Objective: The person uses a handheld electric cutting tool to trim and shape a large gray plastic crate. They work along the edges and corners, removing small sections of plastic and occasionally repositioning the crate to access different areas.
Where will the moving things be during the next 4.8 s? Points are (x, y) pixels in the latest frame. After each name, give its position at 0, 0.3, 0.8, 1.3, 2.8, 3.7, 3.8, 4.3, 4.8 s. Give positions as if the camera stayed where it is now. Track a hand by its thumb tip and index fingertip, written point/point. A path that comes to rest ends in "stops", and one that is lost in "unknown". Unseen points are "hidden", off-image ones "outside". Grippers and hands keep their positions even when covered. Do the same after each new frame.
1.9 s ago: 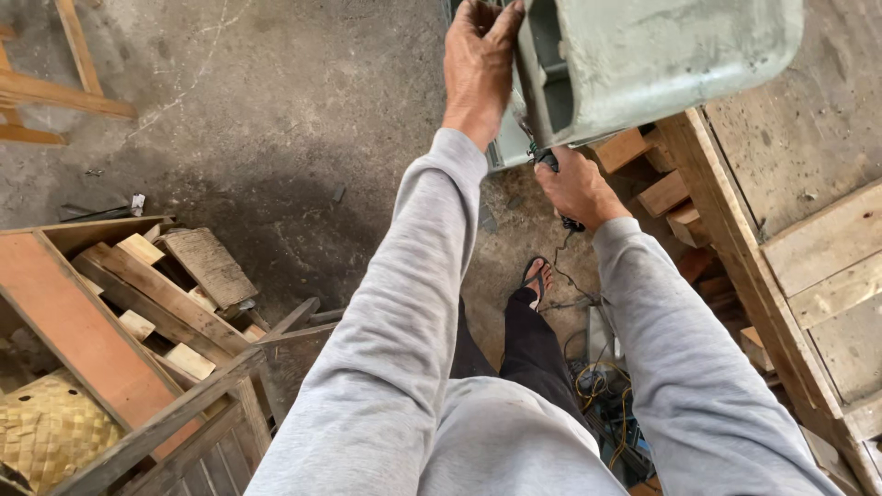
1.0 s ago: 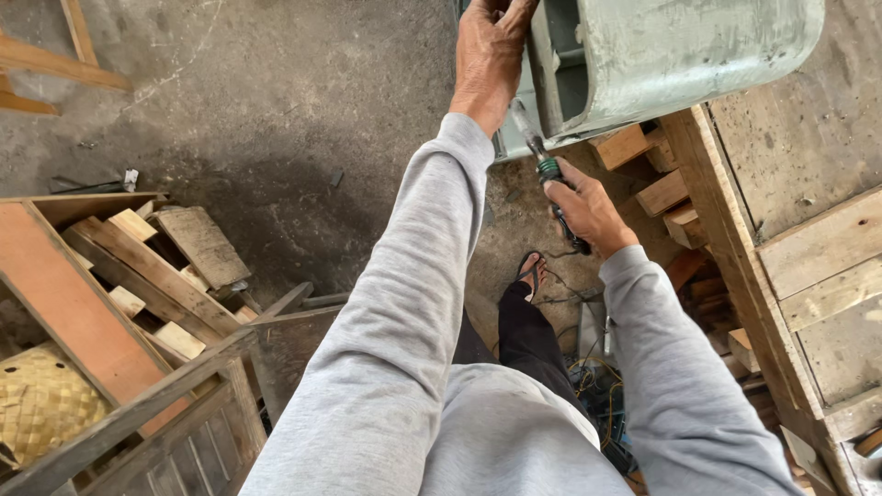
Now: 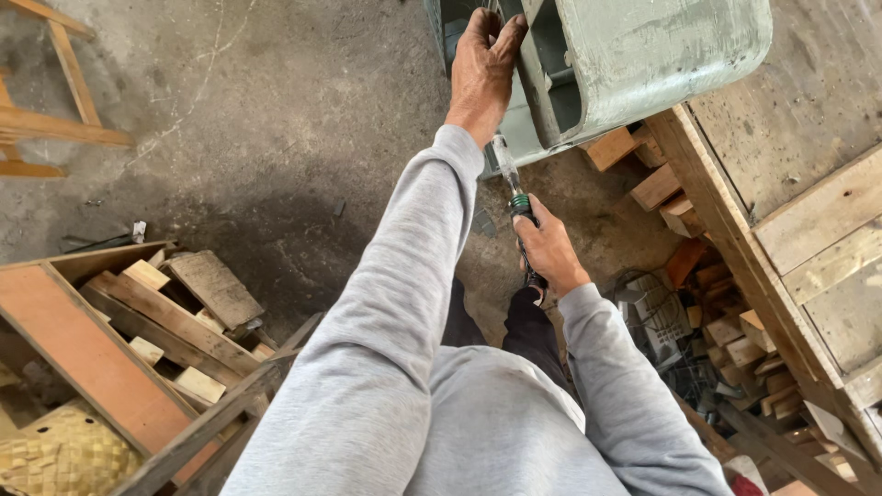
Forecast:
green and black corded hot cutting tool: (521, 205) (516, 206) (490, 205) (487, 195) (409, 274) (537, 236) (537, 243) (508, 255) (511, 240)
left hand: (523, 18)/(513, 32) (526, 22)/(516, 36) (523, 26)/(513, 26) (527, 28)/(518, 44) (206, 447)/(177, 435) (488, 269)/(486, 273) (445, 229)/(433, 227) (436, 155)/(438, 148) (467, 136)/(475, 126)
right hand: (518, 221)/(525, 195) (510, 221)/(528, 196) (483, 222)/(508, 196) (477, 208)/(501, 185) (414, 299)/(409, 265) (547, 252)/(544, 233) (548, 257)/(548, 241) (517, 266)/(512, 254) (515, 254)/(512, 237)

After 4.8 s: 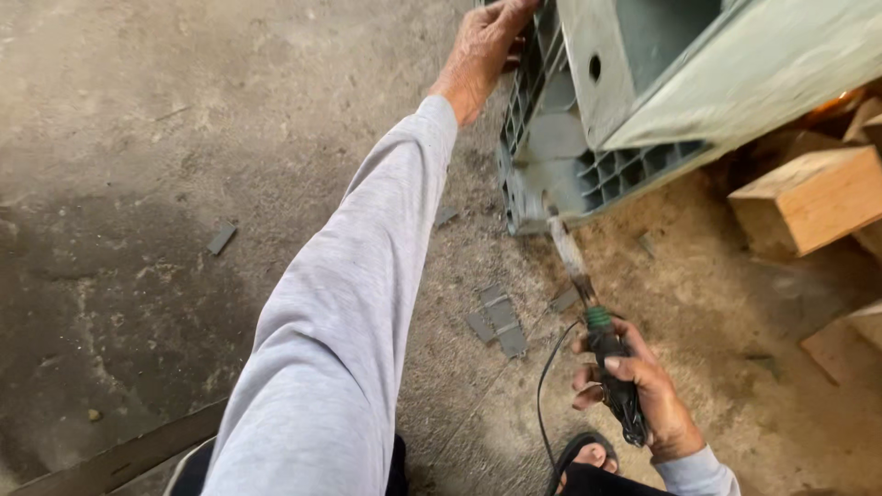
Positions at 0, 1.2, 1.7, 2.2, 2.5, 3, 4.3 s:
green and black corded hot cutting tool: (598, 322) (575, 246) (576, 231) (582, 228) (594, 227) (603, 232) (591, 238)
left hand: (524, 1)/(542, 15) (520, 46)/(529, 58) (524, 103)/(522, 68) unknown
right hand: (613, 358)/(598, 321) (572, 275)/(590, 232) (575, 261)/(587, 215) (573, 260)/(595, 213) (596, 257)/(608, 219) (602, 257)/(616, 221) (592, 261)/(604, 220)

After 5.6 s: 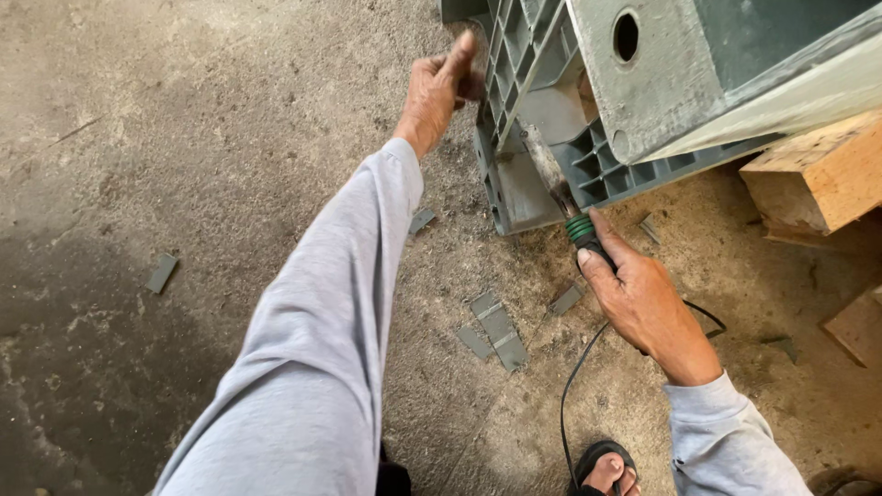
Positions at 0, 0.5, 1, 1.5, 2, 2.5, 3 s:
green and black corded hot cutting tool: (580, 227) (569, 223) (569, 225) (567, 227) (586, 220) (583, 229) (577, 202)
left hand: (465, 39)/(474, 82) (555, 96)/(520, 12) (519, 65)/(529, 41) (523, 70)/(539, 46) (506, 76)/(533, 45) (532, 72)/(536, 54) (503, 87)/(531, 58)
right hand: (586, 258)/(594, 214) (575, 251)/(584, 201) (573, 254)/(581, 204) (573, 257)/(579, 203) (588, 247)/(593, 204) (591, 256)/(593, 211) (595, 225)/(590, 178)

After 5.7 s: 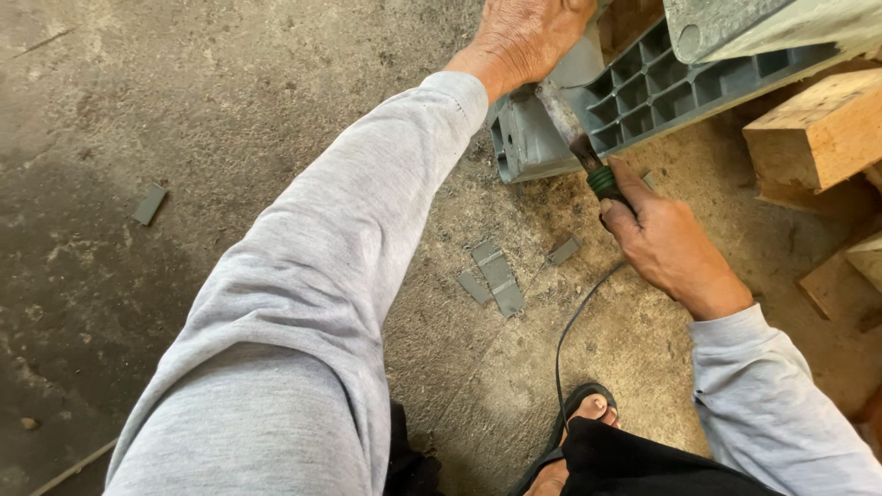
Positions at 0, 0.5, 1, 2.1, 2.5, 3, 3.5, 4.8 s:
green and black corded hot cutting tool: (602, 182) (600, 198) (591, 202) (592, 212) (596, 213) (602, 212) (596, 206) (656, 181)
right hand: (611, 210)/(609, 160) (606, 223)/(611, 177) (595, 229)/(602, 177) (600, 250)/(615, 186) (601, 245)/(613, 184) (608, 239)/(614, 192) (603, 243)/(615, 181) (668, 255)/(703, 207)

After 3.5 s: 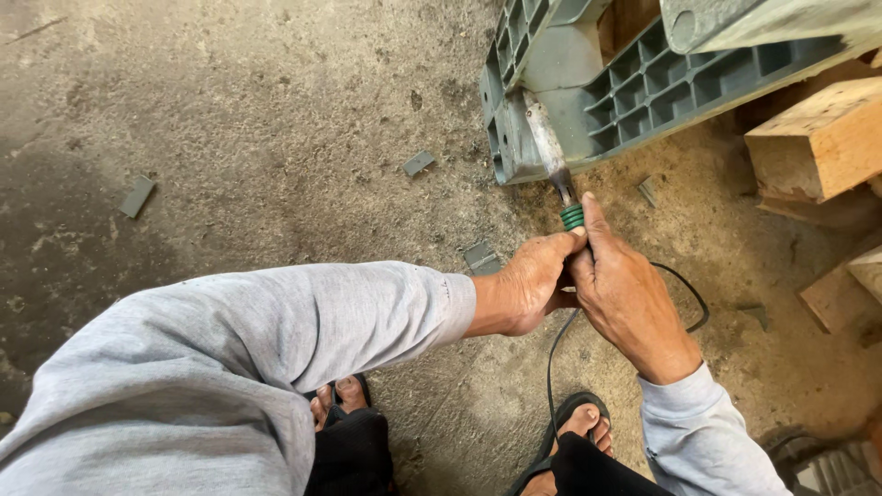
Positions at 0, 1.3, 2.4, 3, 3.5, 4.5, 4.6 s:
green and black corded hot cutting tool: (573, 218) (622, 191) (586, 199) (574, 200) (593, 167) stops
left hand: (581, 233)/(597, 252) (625, 203)/(635, 232) (521, 186)/(522, 193) (562, 223)/(585, 285) (599, 171)/(629, 226) (591, 182)/(620, 245) (588, 171)/(619, 234)
right hand: (577, 253)/(590, 193) (629, 261)/(666, 217) (573, 257)/(590, 208) (575, 272)/(581, 216) (587, 238)/(599, 172) (597, 236)/(592, 175) (595, 244)/(589, 170)

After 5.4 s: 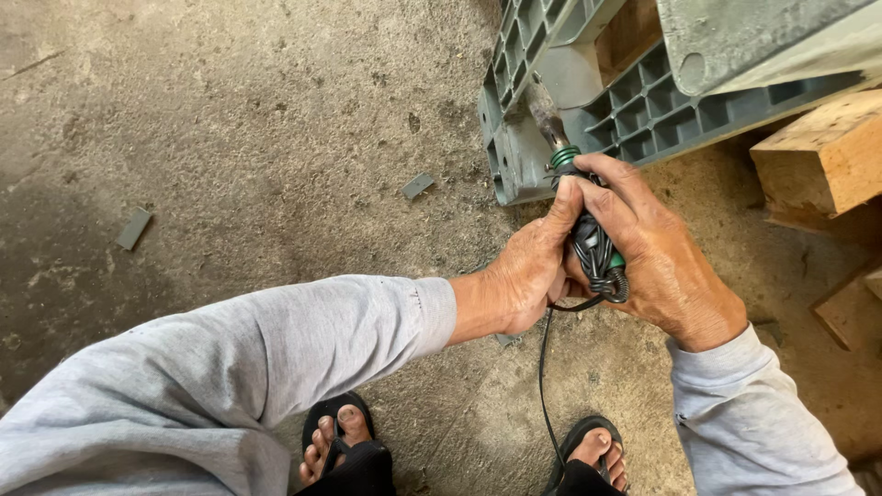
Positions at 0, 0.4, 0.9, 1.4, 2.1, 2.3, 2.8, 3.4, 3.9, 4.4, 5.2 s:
green and black corded hot cutting tool: (569, 171) (572, 172) (572, 167) (574, 161) (581, 164) (587, 164) (586, 166) (585, 166) (583, 163) (573, 174) (576, 169)
left hand: (561, 185)/(607, 236) (579, 172)/(620, 206) (570, 185)/(611, 181) (566, 186)/(604, 179) (581, 181)/(622, 186) (590, 182)/(632, 193) (589, 183)/(624, 186) (588, 184)/(624, 189) (578, 182)/(612, 176) (577, 198)/(616, 201) (572, 191)/(612, 185)
right hand: (580, 283)/(566, 179) (583, 268)/(583, 176) (584, 257)/(580, 171) (592, 269)/(572, 170) (589, 262)/(586, 168) (601, 247)/(599, 165) (597, 250)/(594, 170) (594, 252)/(591, 170) (588, 270)/(584, 171) (582, 261)/(582, 178) (591, 278)/(574, 177)

